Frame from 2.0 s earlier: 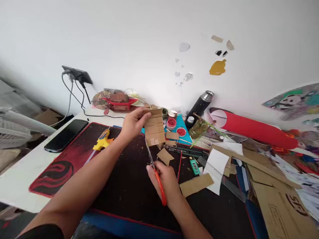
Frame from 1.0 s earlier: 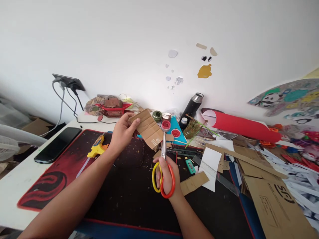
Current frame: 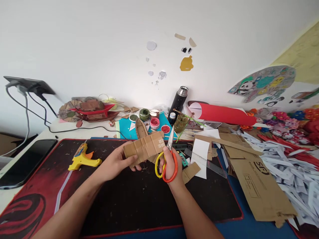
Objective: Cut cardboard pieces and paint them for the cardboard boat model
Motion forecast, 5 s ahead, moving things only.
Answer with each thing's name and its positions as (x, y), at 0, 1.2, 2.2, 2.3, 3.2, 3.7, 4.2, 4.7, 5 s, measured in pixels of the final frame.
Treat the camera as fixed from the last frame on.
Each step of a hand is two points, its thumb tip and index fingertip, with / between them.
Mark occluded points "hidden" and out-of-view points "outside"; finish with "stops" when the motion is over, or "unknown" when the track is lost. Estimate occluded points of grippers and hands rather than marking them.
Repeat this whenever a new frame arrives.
rectangular corrugated cardboard piece: (145, 148) (144, 159) (146, 149) (141, 148) (140, 155) (135, 162) (133, 166) stops
red and yellow handled scissors: (168, 153) (162, 158) (166, 155) (165, 154) (163, 156) (156, 163) (155, 163) stops
left hand: (141, 155)/(140, 149) (145, 158)/(146, 159) (135, 150)/(141, 133) (130, 143)/(128, 126) (134, 146)/(135, 146) (137, 149)/(138, 153) (133, 150)/(135, 153) (133, 146)/(128, 153) (133, 150)/(132, 154)
right hand: (164, 144)/(163, 156) (152, 152)/(157, 162) (160, 147)/(160, 159) (160, 148)/(160, 158) (157, 151)/(157, 160) (144, 159)/(152, 165) (143, 160)/(150, 166) stops

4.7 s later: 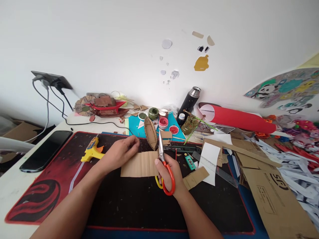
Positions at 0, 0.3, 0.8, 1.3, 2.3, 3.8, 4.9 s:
rectangular corrugated cardboard piece: (140, 165) (141, 164) (139, 167) (150, 149) (151, 154) (141, 157) (171, 166)
red and yellow handled scissors: (163, 164) (163, 164) (160, 166) (174, 156) (170, 163) (132, 189) (132, 189)
left hand: (142, 144)/(137, 150) (142, 149)/(141, 152) (142, 151)/(138, 154) (140, 143)/(139, 146) (140, 148)/(139, 151) (138, 162)/(134, 161) (147, 128)/(143, 118)
right hand: (151, 160)/(157, 166) (151, 159)/(158, 167) (149, 162)/(156, 168) (169, 148)/(168, 159) (166, 155)/(166, 171) (147, 169)/(149, 153) (173, 167)/(172, 179)

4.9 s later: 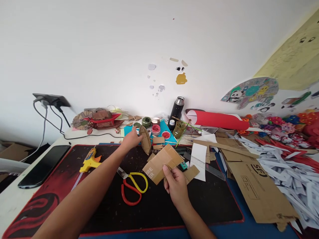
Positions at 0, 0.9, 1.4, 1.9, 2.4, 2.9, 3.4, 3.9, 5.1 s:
rectangular corrugated cardboard piece: (162, 165) (161, 166) (161, 166) (165, 152) (160, 156) (159, 159) (156, 161) (155, 172) (159, 171)
cardboard boat hull: (145, 140) (134, 132) (134, 140) (147, 163) (145, 164) (147, 168) (140, 164) (141, 165) (151, 158)
left hand: (141, 136)/(137, 127) (133, 135)/(133, 128) (134, 138)/(133, 136) (149, 157)/(148, 153) (149, 156)/(148, 150) (150, 158)/(150, 153) (148, 159)/(147, 155) (149, 163)/(147, 160) (151, 163)/(147, 154)
right hand: (164, 164)/(166, 178) (163, 166)/(166, 180) (164, 166)/(166, 179) (164, 154)/(168, 171) (155, 160)/(160, 176) (158, 161)/(157, 171) (158, 166)/(152, 170) (161, 170)/(147, 166) (159, 182)/(149, 169)

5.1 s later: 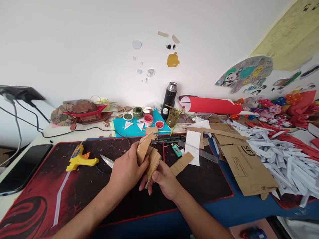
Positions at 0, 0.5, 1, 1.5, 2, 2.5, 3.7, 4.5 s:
rectangular corrugated cardboard piece: (154, 162) (152, 162) (151, 160) (149, 159) (149, 158) (143, 159) (142, 156) (138, 154)
cardboard boat hull: (145, 149) (136, 157) (138, 156) (139, 156) (140, 155) (135, 157) (135, 157) (134, 160)
left hand: (145, 155)/(140, 145) (144, 151)/(141, 144) (143, 149)/(141, 145) (142, 147)/(145, 145) (149, 156)/(146, 144) (142, 149)/(141, 140) (134, 143)/(140, 142) (131, 141)/(142, 145)
right hand: (152, 174)/(143, 161) (147, 167)/(147, 159) (142, 166)/(146, 153) (140, 164)/(145, 153) (139, 166)/(144, 153) (139, 167)/(143, 156) (136, 166)/(143, 152) (141, 159)/(141, 152)

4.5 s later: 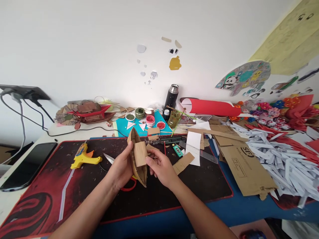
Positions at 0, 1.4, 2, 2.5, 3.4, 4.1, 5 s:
rectangular corrugated cardboard piece: (141, 153) (143, 137) (146, 146) (147, 153) (151, 154) (143, 160) (140, 175)
cardboard boat hull: (137, 159) (140, 145) (140, 154) (139, 161) (121, 135) (118, 136) (118, 136)
left hand: (134, 141)/(144, 145) (137, 140)/(135, 136) (139, 145)/(140, 142) (140, 150)/(140, 147) (121, 128)/(115, 120) (142, 163)/(140, 162) (137, 167)/(139, 169)
right hand: (144, 157)/(143, 152) (164, 137)/(162, 138) (150, 149)/(149, 142) (145, 158)/(144, 151) (164, 152)/(158, 165) (149, 159)/(150, 167) (145, 173)/(145, 174)

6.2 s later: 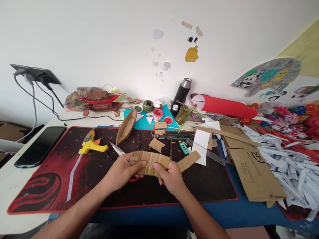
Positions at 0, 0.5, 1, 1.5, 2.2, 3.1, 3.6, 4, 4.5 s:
rectangular corrugated cardboard piece: (149, 163) (147, 166) (148, 161) (147, 162) (148, 166) (143, 170) (158, 167) (163, 163) (154, 167)
red and yellow handled scissors: (119, 151) (119, 151) (119, 151) (119, 151) (119, 151) (119, 151) (119, 151) (117, 161) (114, 160)
short cardboard strip: (188, 161) (188, 161) (188, 161) (188, 161) (188, 161) (188, 161) (193, 157) (194, 153) (193, 156)
left hand: (150, 162)/(146, 164) (150, 166)/(151, 165) (151, 158)/(146, 160) (145, 163)/(147, 163) (137, 154)/(145, 155) (142, 165)/(136, 165) (144, 157)/(147, 153) (135, 161)/(137, 158) (146, 176)/(156, 159)
right hand: (152, 162)/(152, 168) (155, 161)/(153, 168) (155, 160)/(153, 163) (157, 163)/(156, 168) (158, 160)/(160, 151) (153, 167)/(151, 170) (168, 160)/(165, 166) (173, 157)/(170, 162) (162, 159)/(160, 163)

